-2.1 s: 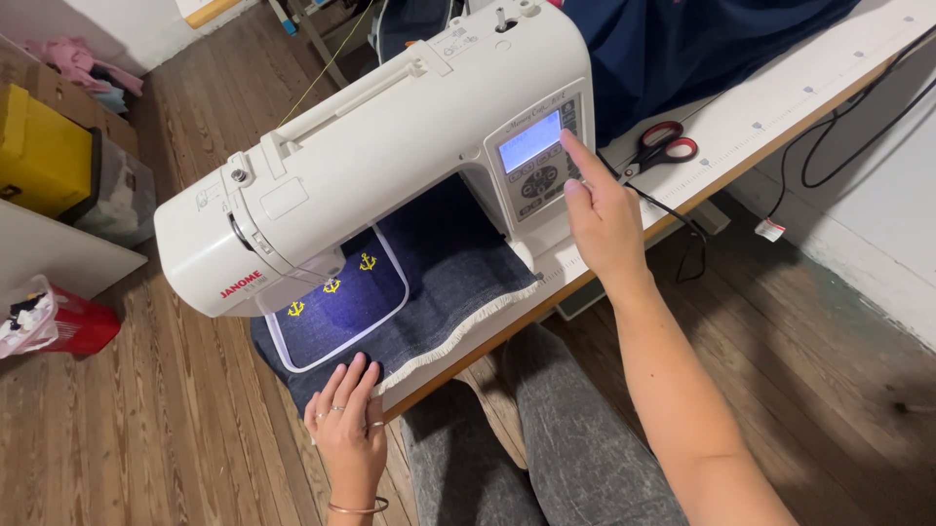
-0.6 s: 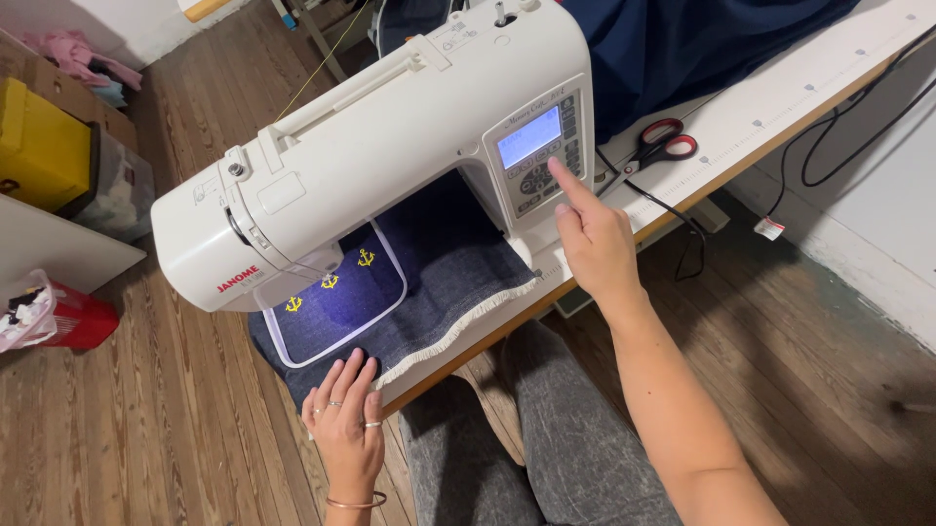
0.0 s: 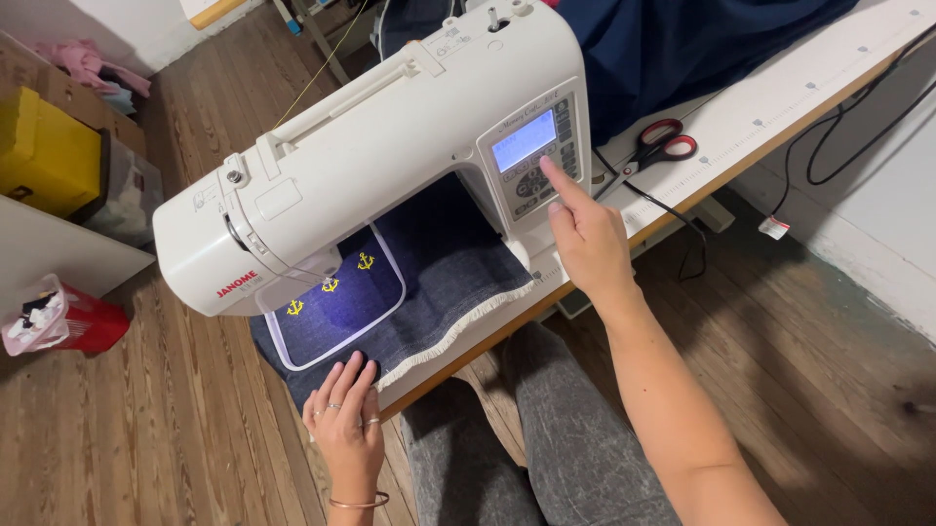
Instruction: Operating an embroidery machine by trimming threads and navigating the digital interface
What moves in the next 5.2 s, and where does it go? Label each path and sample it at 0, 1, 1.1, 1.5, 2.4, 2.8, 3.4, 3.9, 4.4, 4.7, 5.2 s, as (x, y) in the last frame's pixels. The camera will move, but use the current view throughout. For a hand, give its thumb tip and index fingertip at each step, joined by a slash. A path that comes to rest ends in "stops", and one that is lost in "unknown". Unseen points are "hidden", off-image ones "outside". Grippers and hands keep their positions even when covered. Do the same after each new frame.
right hand: (561, 208)/(545, 158) (558, 202)/(541, 154) (559, 200)/(544, 151) (555, 203)/(537, 156) (552, 194)/(533, 148) (562, 200)/(544, 156) (566, 206)/(547, 160) (560, 210)/(540, 166) (572, 193)/(563, 139) (570, 194)/(561, 140) (566, 198)/(557, 145)

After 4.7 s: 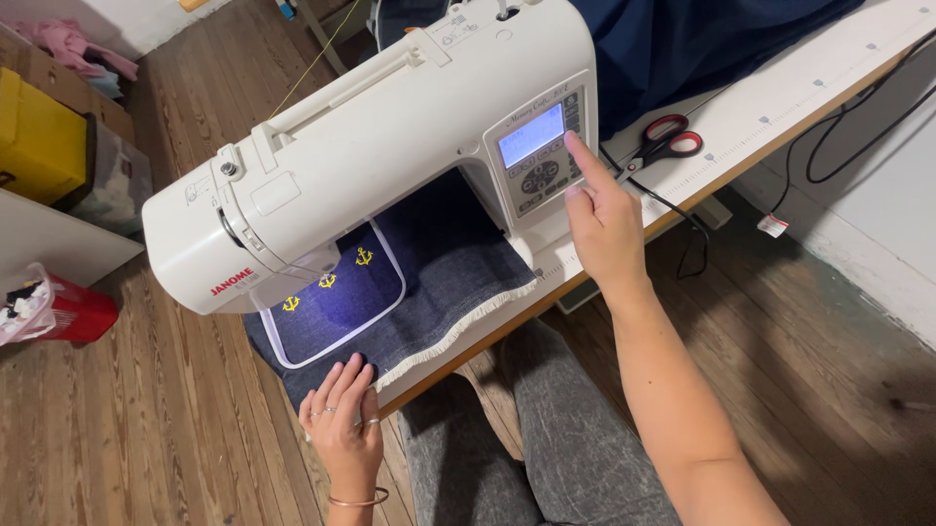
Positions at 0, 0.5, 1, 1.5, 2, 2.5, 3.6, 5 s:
right hand: (577, 191)/(569, 134) (573, 195)/(564, 140) (570, 181)/(559, 124) (581, 202)/(570, 146) (550, 209)/(536, 158) (572, 209)/(560, 156) (543, 215)/(520, 170) (541, 205)/(518, 158)

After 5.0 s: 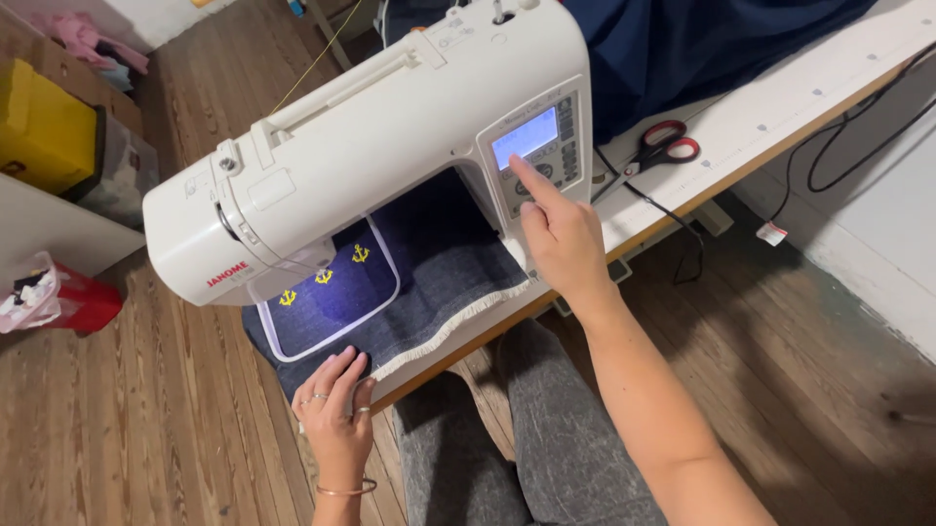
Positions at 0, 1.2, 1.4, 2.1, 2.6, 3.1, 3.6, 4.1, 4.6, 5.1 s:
right hand: (535, 207)/(513, 160) (557, 207)/(544, 152) (555, 205)/(536, 157) (535, 216)/(508, 172) (537, 212)/(512, 170) (533, 212)/(509, 169) (533, 213)/(510, 168) (554, 204)/(538, 153) (543, 202)/(517, 159) (535, 212)/(507, 172)

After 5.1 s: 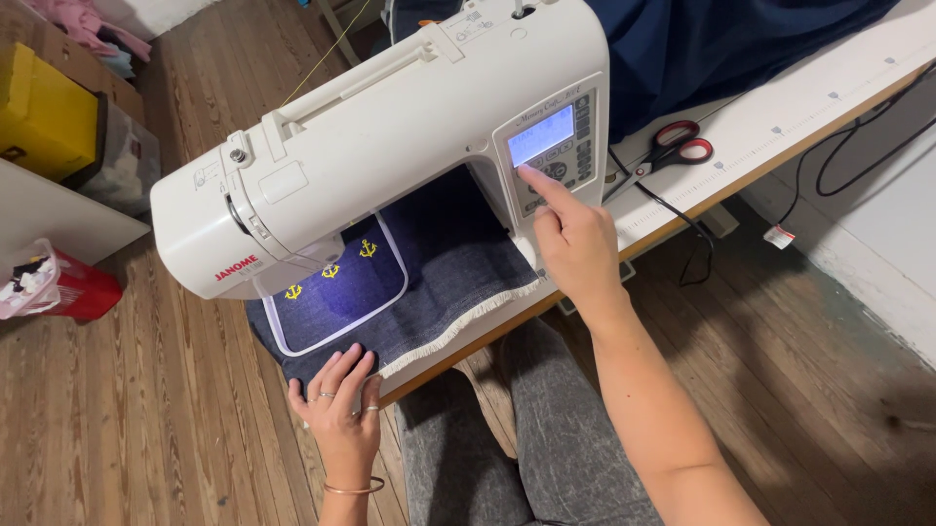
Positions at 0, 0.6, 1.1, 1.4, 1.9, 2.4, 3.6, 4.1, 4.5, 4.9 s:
right hand: (550, 209)/(522, 168) (566, 206)/(541, 158) (562, 215)/(539, 170) (555, 217)/(529, 173) (555, 216)/(528, 180) (574, 197)/(570, 141) (568, 203)/(552, 157) (555, 211)/(527, 172) (576, 200)/(568, 145) (584, 194)/(572, 137)

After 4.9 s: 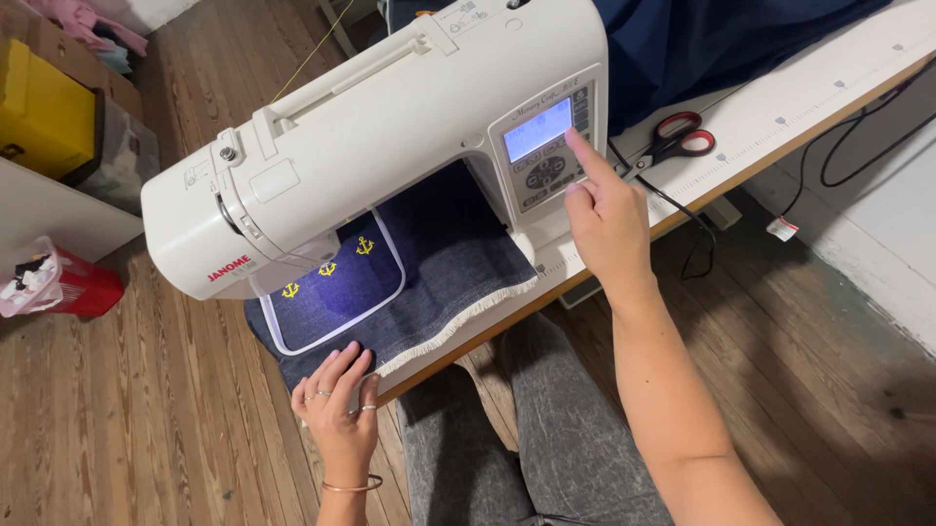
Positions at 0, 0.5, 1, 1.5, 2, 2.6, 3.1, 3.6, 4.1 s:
right hand: (580, 187)/(568, 130) (556, 204)/(535, 154) (561, 200)/(546, 147) (583, 185)/(569, 127) (569, 206)/(550, 155) (575, 208)/(555, 158) (556, 214)/(530, 168) (552, 212)/(524, 164) (557, 205)/(532, 157)

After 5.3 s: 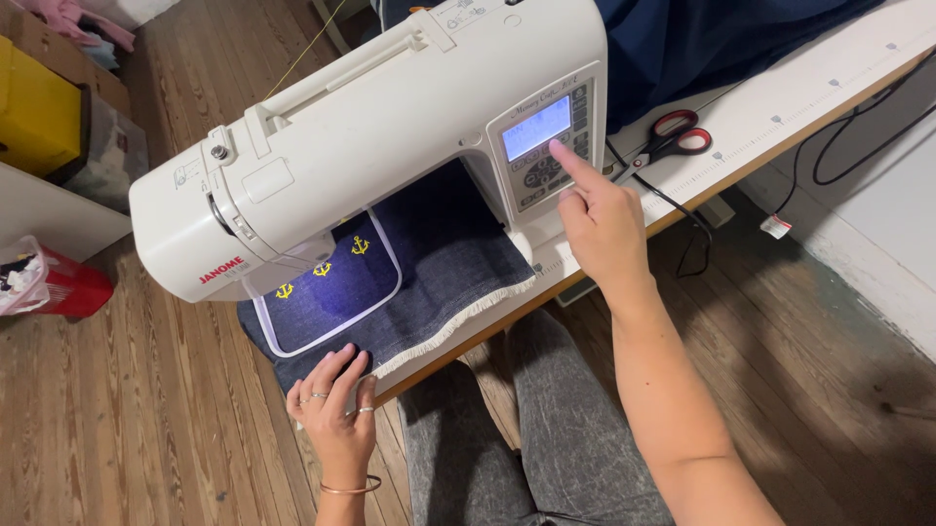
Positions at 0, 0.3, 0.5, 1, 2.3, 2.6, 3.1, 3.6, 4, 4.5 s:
right hand: (574, 194)/(553, 142) (567, 191)/(546, 136) (572, 193)/(553, 141) (584, 213)/(561, 162) (582, 184)/(566, 127) (587, 205)/(572, 149) (560, 204)/(539, 149) (550, 210)/(521, 167) (554, 209)/(522, 170) (552, 208)/(524, 161)

